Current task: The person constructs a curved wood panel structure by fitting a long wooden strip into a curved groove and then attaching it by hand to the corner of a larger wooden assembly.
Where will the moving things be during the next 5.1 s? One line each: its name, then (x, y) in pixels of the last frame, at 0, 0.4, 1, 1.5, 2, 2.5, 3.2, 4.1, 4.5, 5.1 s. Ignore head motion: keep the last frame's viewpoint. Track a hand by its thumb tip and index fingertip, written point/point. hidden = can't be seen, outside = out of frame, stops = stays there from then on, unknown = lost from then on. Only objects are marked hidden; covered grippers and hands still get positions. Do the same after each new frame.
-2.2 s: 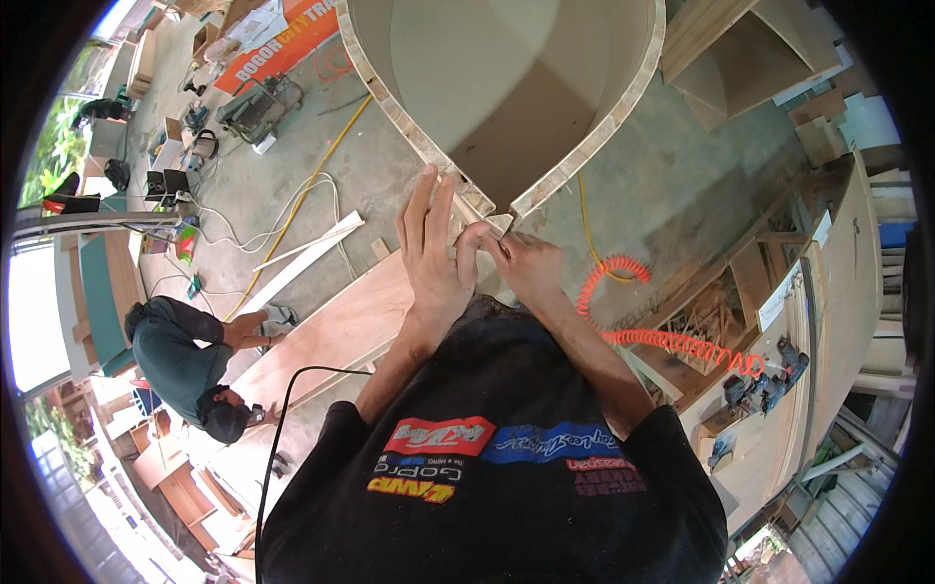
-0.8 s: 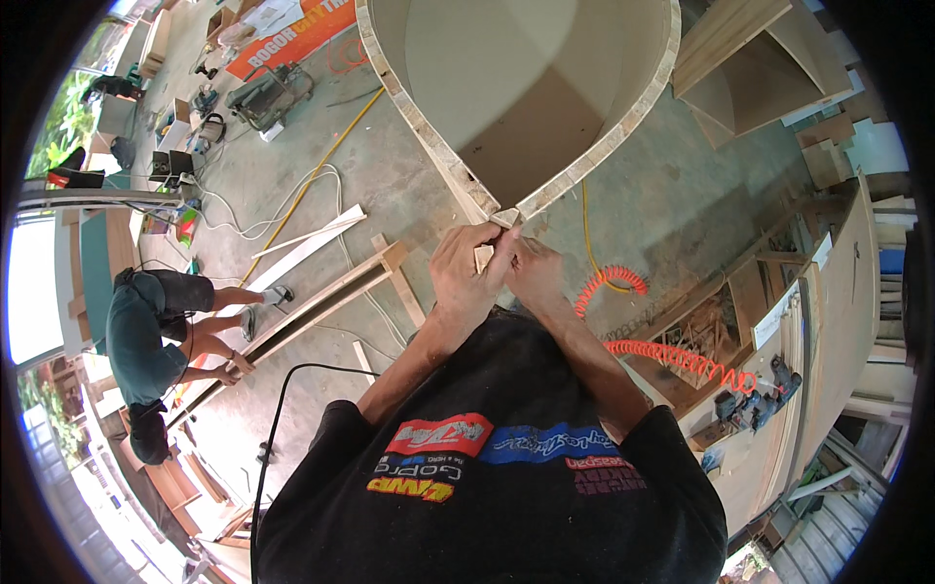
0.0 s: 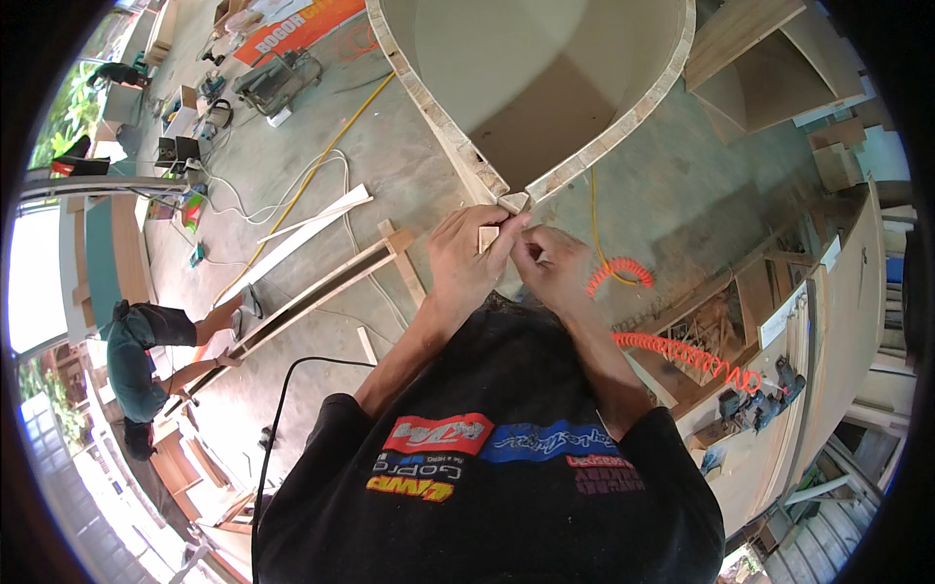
long triangular wooden strip: (513, 203) (513, 201) (581, 250) (566, 251) (571, 246) (574, 249) (585, 248) (565, 247) stops
long triangular wooden strip: (486, 238) (494, 233) (507, 225) (508, 212) (522, 210) (525, 206) (533, 214) (535, 202) stops
left hand: (522, 219)/(505, 218) (516, 234)/(503, 216) (517, 233)/(501, 199) (513, 230)/(494, 208) (519, 234)/(504, 207) (520, 227)/(507, 205) (528, 232)/(522, 194) (546, 202)/(545, 156) (540, 211)/(550, 166) (529, 216)/(549, 175)
right hand: (514, 237)/(529, 246) (511, 210)/(516, 180) (566, 246)/(571, 237) (518, 230)/(528, 214) (528, 221)/(529, 210) (534, 217)/(535, 200) (548, 219)/(544, 210) (543, 218)/(546, 201) (545, 222)/(541, 202) (539, 220)/(549, 211)

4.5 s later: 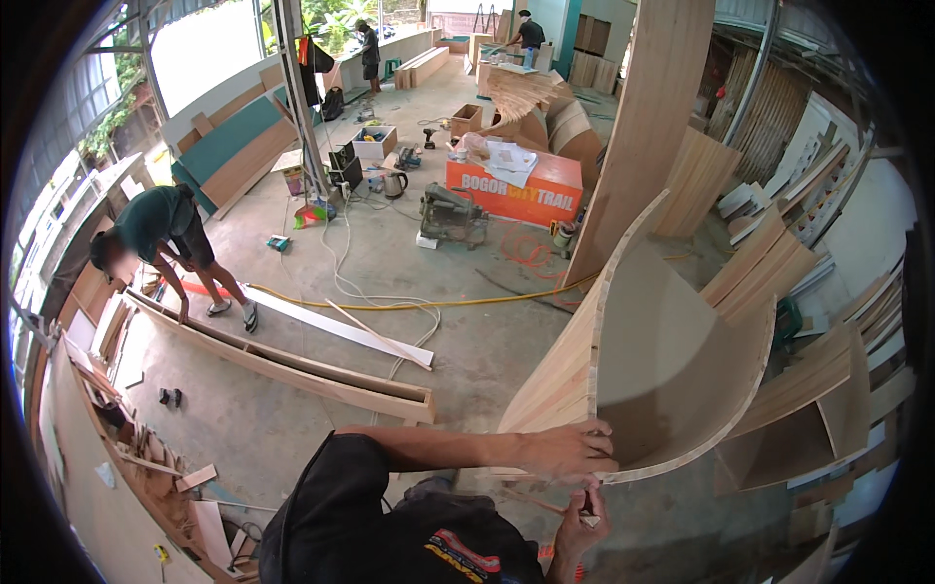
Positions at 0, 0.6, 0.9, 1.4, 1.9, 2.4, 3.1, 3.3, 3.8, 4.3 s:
left hand: (590, 488)/(613, 468) (581, 487)/(608, 472) (580, 491)/(602, 486) (573, 509)/(593, 502) (580, 499)/(602, 486) (587, 491)/(605, 480) (590, 490)/(603, 471) (583, 489)/(596, 473) (570, 484)/(587, 478) (567, 485)/(583, 478)
right hand: (579, 494)/(585, 482) (573, 491)/(583, 489) (573, 492)/(586, 490) (567, 497)/(578, 491) (576, 488)/(577, 491) (575, 487)/(578, 492) (572, 494)/(579, 497) (564, 495)/(582, 496) (552, 494)/(568, 493) (553, 507)/(564, 499)

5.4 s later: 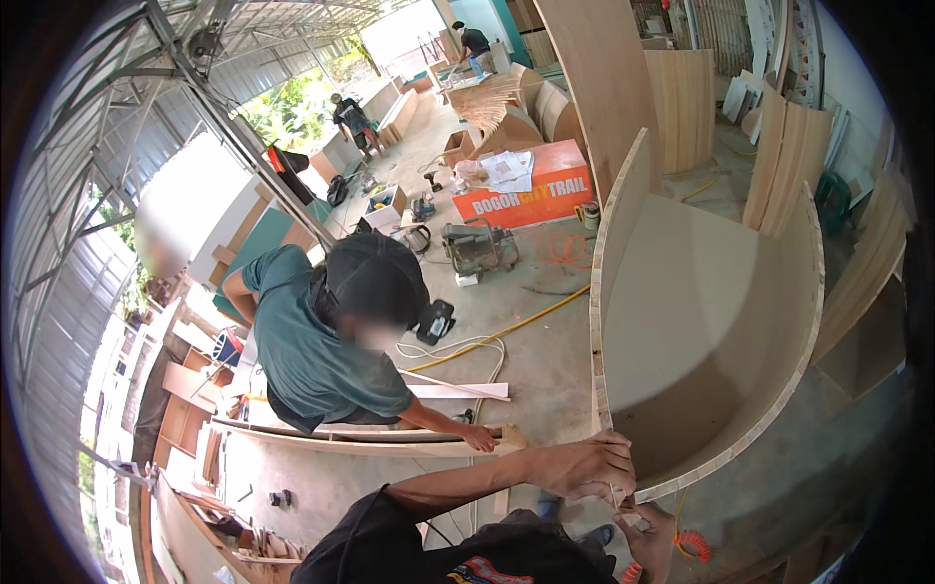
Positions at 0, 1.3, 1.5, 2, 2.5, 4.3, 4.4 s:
long triangular wooden strip: (636, 523) (626, 513) (625, 522) (630, 507) (630, 508) (633, 496) (634, 495)
right hand: (615, 525)/(622, 508) (613, 519)/(628, 510) (613, 524)/(627, 514) (624, 517)/(632, 503) (626, 517)/(638, 503) (615, 506)/(629, 502) (616, 506)/(628, 502)

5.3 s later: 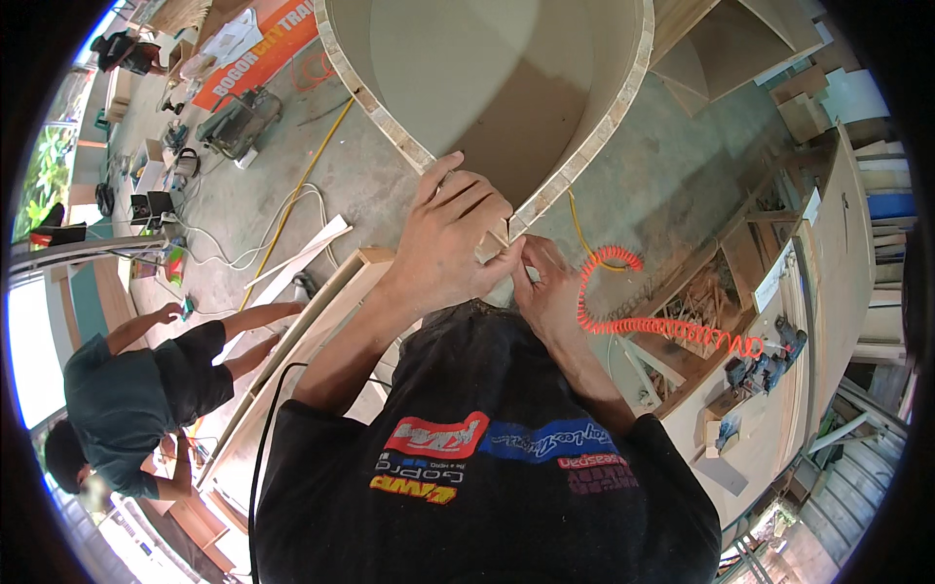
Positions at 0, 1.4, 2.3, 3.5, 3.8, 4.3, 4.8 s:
long triangular wooden strip: (516, 238) (520, 233) (517, 247) (521, 249) (523, 250) (522, 254) (530, 259)
left hand: (511, 239)/(503, 215) (514, 252)/(506, 213) (519, 264)/(504, 222) (516, 260)/(502, 227) (515, 253)/(501, 225) (517, 252)/(502, 223) (520, 251)/(493, 199)

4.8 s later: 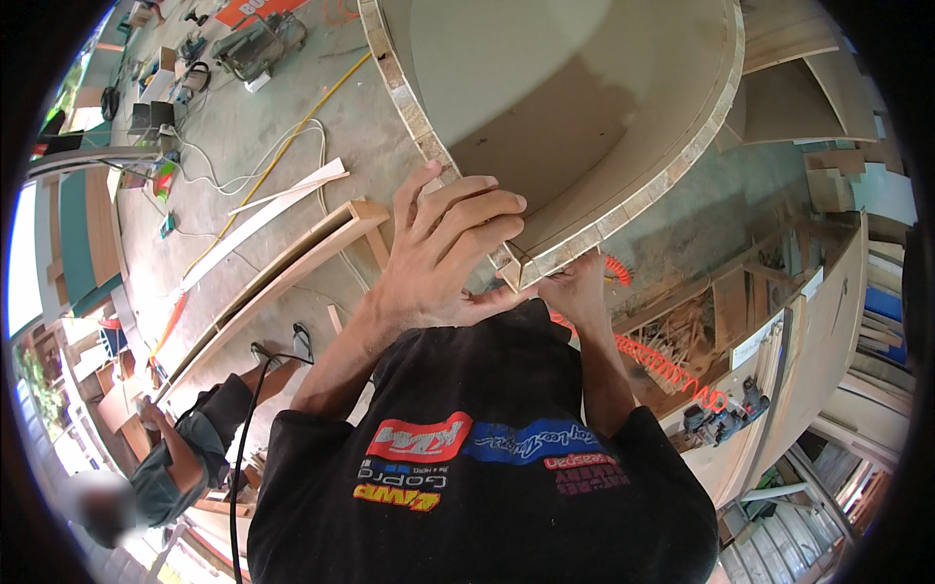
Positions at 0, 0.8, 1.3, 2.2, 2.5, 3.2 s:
long triangular wooden strip: (529, 279) (529, 320) (532, 300) (525, 238) (516, 235) (526, 247)
long triangular wooden strip: (510, 274) (510, 305) (515, 290) (508, 238) (501, 234) (508, 237)
left hand: (525, 283)/(513, 228) (521, 310)/(499, 288) (529, 300)/(506, 278) (509, 264)/(498, 252) (497, 249)/(483, 251) (506, 244)/(489, 243)
right hand: (522, 265)/(527, 242) (516, 294)/(530, 259) (520, 284)/(525, 267) (508, 262)/(514, 258) (508, 259)/(515, 252) (526, 271)/(538, 228)

